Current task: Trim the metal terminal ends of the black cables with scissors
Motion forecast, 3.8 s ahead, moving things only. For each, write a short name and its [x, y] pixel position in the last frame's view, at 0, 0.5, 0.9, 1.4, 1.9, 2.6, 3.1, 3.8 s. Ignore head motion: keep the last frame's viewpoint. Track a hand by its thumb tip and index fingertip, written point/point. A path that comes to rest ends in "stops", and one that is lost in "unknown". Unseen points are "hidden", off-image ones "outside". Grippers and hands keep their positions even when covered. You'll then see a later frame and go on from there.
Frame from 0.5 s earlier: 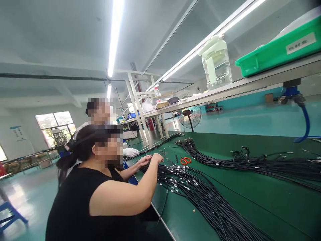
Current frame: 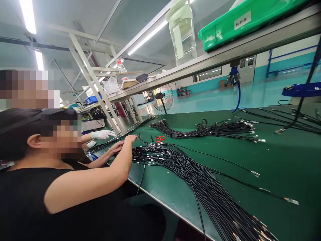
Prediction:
black cable with metal terminal: hidden [230, 215] [235, 206] [236, 209] [236, 209] [239, 212] [238, 209] [271, 218]

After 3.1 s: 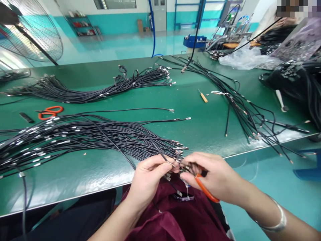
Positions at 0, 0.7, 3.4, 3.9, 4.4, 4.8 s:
orange-handled scissors: [201, 179] [210, 149] [191, 127] stops
black cable with metal terminal: [161, 154] [182, 145] [152, 105] [141, 103] [146, 103] [140, 103]
thin white tape strip: [219, 93] [219, 93] [215, 73] [150, 96] [160, 101] [166, 96]
left hand: [171, 165]/[173, 165] [178, 149]/[189, 141] [158, 105]/[157, 108] [152, 100]/[149, 101] [156, 101]/[153, 104] [154, 102]/[152, 101]
right hand: [183, 174]/[186, 172] [198, 149]/[194, 147] [213, 81]/[213, 83] [160, 112]/[161, 113] [162, 117]/[160, 109] [165, 108]/[168, 111]

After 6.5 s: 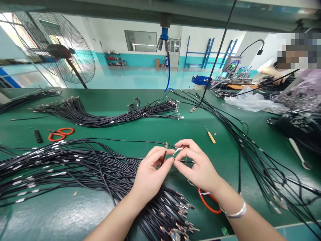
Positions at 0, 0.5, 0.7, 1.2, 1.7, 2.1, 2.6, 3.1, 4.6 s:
black cable with metal terminal: [165, 156] [163, 155] [163, 155] [161, 155] [162, 152] [168, 148] [170, 153] [174, 157] [172, 157]
thin white tape strip: [179, 153] [177, 157] [177, 157] [186, 172] [186, 175] [185, 179] [194, 185] [192, 189] [189, 190]
left hand: [174, 160]/[177, 155] [174, 159]/[176, 156] [173, 159]/[176, 157] [173, 159]/[173, 160] [172, 157]/[170, 156] [166, 153]/[169, 144] [169, 158]/[171, 152] [169, 164]/[177, 162] [173, 158]/[173, 159]
right hand: [177, 162]/[178, 164] [177, 161]/[176, 163] [177, 162]/[174, 163] [176, 163]/[176, 161] [177, 159]/[172, 158] [178, 159]/[173, 158] [175, 161]/[175, 163] [177, 159]/[179, 166] [175, 162]/[175, 164]

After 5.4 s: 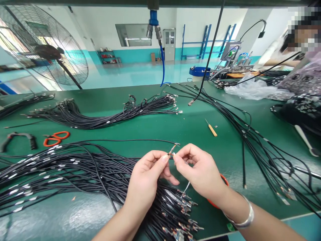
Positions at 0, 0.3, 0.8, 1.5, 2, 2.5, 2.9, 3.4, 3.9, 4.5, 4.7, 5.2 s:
orange-handled scissors: [224, 181] [224, 181] [224, 181] [224, 181] [224, 181] [224, 181] [224, 181] [221, 204] [249, 197] [266, 203] [269, 199] [261, 233]
black cable with metal terminal: [170, 155] [170, 155] [172, 157] [175, 162] [173, 153] [187, 166] [199, 203] [196, 219] [191, 239] [163, 157] [164, 162] [164, 162]
black cable with metal terminal: hidden hidden hidden hidden [170, 164] [170, 164] [170, 164] [170, 164] [170, 164] [195, 155] [198, 155] [202, 182]
thin white tape strip: [188, 185] [189, 185] [192, 187] [193, 176] [210, 136] [257, 103] [246, 141] [244, 142] stops
left hand: [169, 155]/[169, 161] [170, 157]/[170, 165] [171, 159]/[174, 168] [176, 164]/[178, 173] [176, 156]/[177, 155] [188, 172]/[189, 179] [192, 204]/[201, 201] [190, 217]/[199, 223] outside/[204, 237] [193, 155]/[194, 160] [194, 157]/[196, 159] [198, 182]/[205, 183]
right hand: [175, 158]/[178, 162] [174, 157]/[178, 162] [175, 160]/[177, 162] [176, 155]/[176, 156] [207, 122]/[205, 124] [264, 100]/[255, 95] [225, 145]/[221, 139] [214, 190]/[209, 175] [228, 180]/[218, 161] [226, 181]/[217, 169] [228, 179]/[222, 167] [210, 177]/[208, 171]

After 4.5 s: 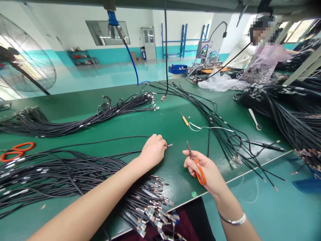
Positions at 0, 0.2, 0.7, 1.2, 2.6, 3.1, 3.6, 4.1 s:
orange-handled scissors: [197, 166] [198, 163] [167, 181] [156, 197] [167, 210] outside outside outside
black cable with metal terminal: [168, 145] [168, 145] [161, 164] [161, 172] [164, 179] [161, 208] [148, 217] [145, 219]
left hand: [166, 146]/[167, 150] [165, 147]/[167, 148] [160, 165]/[165, 164] [156, 173]/[166, 170] [163, 178]/[169, 178] [164, 214]/[164, 206] [159, 226]/[159, 233] [156, 229]/[156, 238]
right hand: [186, 161]/[183, 154] [188, 159]/[187, 151] [167, 158]/[170, 155] [167, 175]/[173, 163] [170, 182]/[173, 169] [170, 209]/[176, 196] outside/[174, 231] outside/[171, 234]

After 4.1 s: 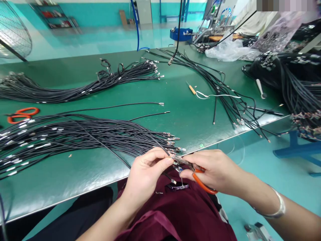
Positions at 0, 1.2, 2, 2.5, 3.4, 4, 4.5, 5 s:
orange-handled scissors: [198, 174] [198, 178] [199, 177] [200, 177] [198, 179] [199, 178] [206, 158] [202, 139]
black cable with metal terminal: [166, 151] [165, 153] [166, 153] [166, 152] [166, 154] [166, 153] [175, 146] [163, 125]
left hand: [173, 159]/[174, 165] [174, 161]/[174, 167] [174, 161]/[175, 166] [175, 160]/[176, 163] [174, 161]/[175, 164] [175, 160]/[175, 165] [179, 150]/[178, 150] [165, 135]/[167, 133]
right hand: [182, 177]/[183, 166] [182, 173]/[189, 176] [184, 170]/[187, 174] [182, 171]/[193, 179] [184, 170]/[187, 176] [184, 170]/[192, 178] [185, 152]/[187, 148] [191, 136]/[191, 130]

